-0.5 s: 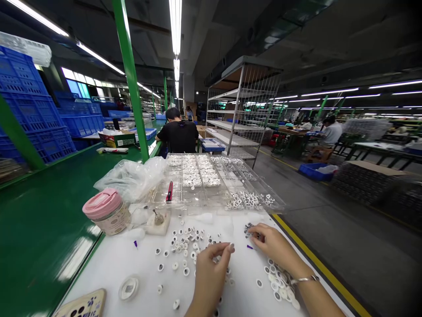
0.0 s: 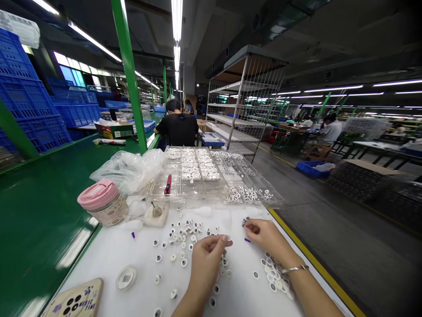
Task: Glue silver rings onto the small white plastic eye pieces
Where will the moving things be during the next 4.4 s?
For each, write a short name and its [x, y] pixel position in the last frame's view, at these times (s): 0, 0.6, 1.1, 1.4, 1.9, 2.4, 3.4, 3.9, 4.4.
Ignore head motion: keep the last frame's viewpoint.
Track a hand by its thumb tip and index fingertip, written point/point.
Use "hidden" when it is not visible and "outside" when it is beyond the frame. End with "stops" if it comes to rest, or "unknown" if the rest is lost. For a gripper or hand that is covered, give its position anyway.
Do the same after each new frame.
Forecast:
small silver ring: [245, 225] [235, 236] [233, 236] [232, 238] [230, 239] [228, 239] hidden hidden hidden
right hand: [247, 230]/[244, 231] [238, 237]/[232, 235] [235, 237]/[231, 238] [234, 237]/[232, 238] [233, 240]/[231, 238] [235, 247]/[226, 235] unknown

